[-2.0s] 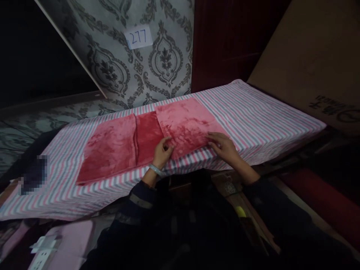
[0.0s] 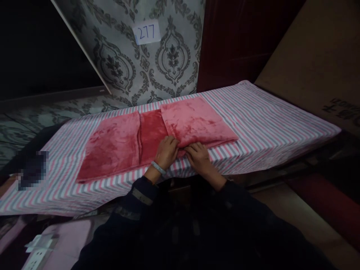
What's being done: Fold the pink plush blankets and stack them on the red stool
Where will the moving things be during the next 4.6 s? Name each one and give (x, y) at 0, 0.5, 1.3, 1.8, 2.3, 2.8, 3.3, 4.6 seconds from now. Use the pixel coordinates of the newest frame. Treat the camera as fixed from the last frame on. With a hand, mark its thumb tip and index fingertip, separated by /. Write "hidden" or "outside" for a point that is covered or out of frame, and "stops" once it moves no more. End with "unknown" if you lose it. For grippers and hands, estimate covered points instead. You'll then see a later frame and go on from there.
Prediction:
pink plush blanket: (154, 136) (154, 133) (158, 137) (160, 134) (158, 134) (160, 136) (161, 134) (162, 134)
left hand: (176, 147)/(179, 145) (173, 141)/(175, 139) (165, 111)/(165, 106) (174, 114)/(171, 107) (191, 149)/(184, 138) (141, 142)/(137, 137) (138, 133)/(141, 129) unknown
right hand: (187, 152)/(183, 150) (186, 150)/(179, 144) (183, 148)/(176, 147) (182, 146)/(179, 143) (191, 146)/(185, 138) stops

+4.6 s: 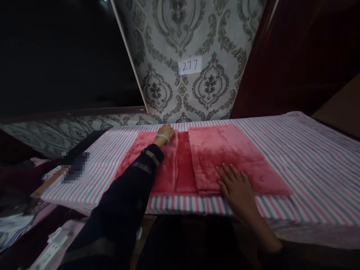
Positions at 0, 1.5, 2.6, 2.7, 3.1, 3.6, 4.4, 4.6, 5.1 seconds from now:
right hand: (221, 180)/(215, 168) (200, 187)/(196, 171) (190, 166)/(193, 153) (190, 166)/(193, 153) (191, 166)/(193, 153) (178, 164)/(178, 153) (166, 160)/(170, 148) (167, 158)/(171, 148) (165, 144)/(169, 135)

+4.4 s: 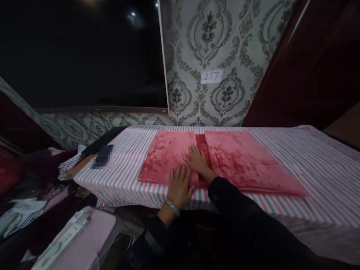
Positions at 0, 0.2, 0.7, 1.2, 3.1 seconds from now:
pink plush blanket: (206, 157) (206, 157) (206, 159) (206, 159) (222, 150)
left hand: (194, 185)/(191, 170) (190, 179)/(190, 170) (175, 168)/(170, 156) (174, 169)/(170, 156) (218, 116)/(216, 109)
right hand: (184, 155)/(188, 146) (184, 154)/(188, 146) (182, 142)/(185, 135) (182, 142)/(186, 137) (218, 111)/(212, 107)

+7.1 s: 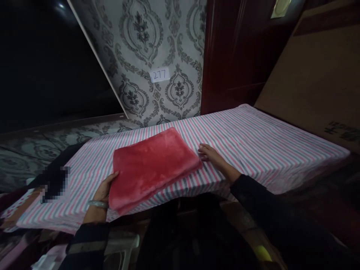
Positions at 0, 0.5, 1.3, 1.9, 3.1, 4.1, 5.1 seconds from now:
pink plush blanket: (152, 167) (152, 157) (166, 158) (167, 159) (170, 156) (171, 159) (173, 156)
left hand: (123, 172)/(127, 169) (124, 153)/(122, 148) (130, 174)/(127, 178) (134, 179)/(126, 188) (193, 130)/(188, 133) (189, 131)/(186, 124) (192, 176)/(188, 160)
right hand: (198, 148)/(199, 147) (183, 144)/(182, 139) (202, 166)/(204, 162) (201, 170)/(206, 170) (196, 166)/(196, 169) (206, 159)/(203, 158) (196, 133)/(194, 135)

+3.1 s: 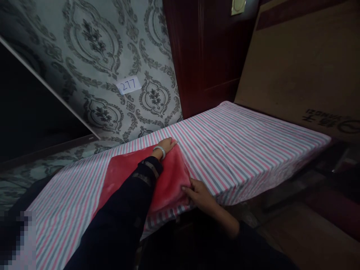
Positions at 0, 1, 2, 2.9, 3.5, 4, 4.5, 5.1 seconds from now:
left hand: (176, 141)/(172, 144) (170, 144)/(167, 136) (179, 199)/(173, 179) (140, 198)/(130, 185) (157, 206)/(151, 189) (158, 208)/(152, 192) unknown
right hand: (181, 188)/(183, 190) (190, 178)/(189, 173) (180, 143)/(178, 145) (169, 184)/(165, 172) (136, 179)/(131, 168) (139, 183)/(133, 174) (137, 197)/(130, 183) (142, 224)/(132, 207)

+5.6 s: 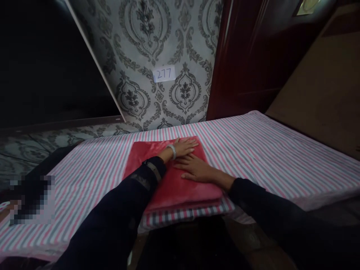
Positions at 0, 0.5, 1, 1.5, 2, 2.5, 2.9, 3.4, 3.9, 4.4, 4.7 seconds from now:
pink plush blanket: (172, 174) (168, 173) (169, 174) (172, 171) (167, 173) (174, 172) (173, 169) (170, 171) (171, 168) (180, 180) (177, 187)
left hand: (193, 149)/(198, 144) (194, 151)/(199, 145) (168, 151)/(174, 145) (154, 159)/(158, 151) (156, 156)/(160, 147) (170, 160)/(174, 150) (169, 157)/(173, 148) (137, 207)/(143, 187) (112, 182)/(121, 166) (130, 136)/(128, 130) (164, 157)/(161, 148)
right hand: (179, 175)/(172, 165) (188, 212)/(175, 190) (161, 200)/(149, 183) (134, 210)/(126, 192) (140, 231)/(125, 211) (163, 212)/(152, 193) (183, 232)/(169, 209) (213, 198)/(201, 180) (223, 166)/(213, 155) (209, 123)/(206, 125) (180, 148)/(180, 142)

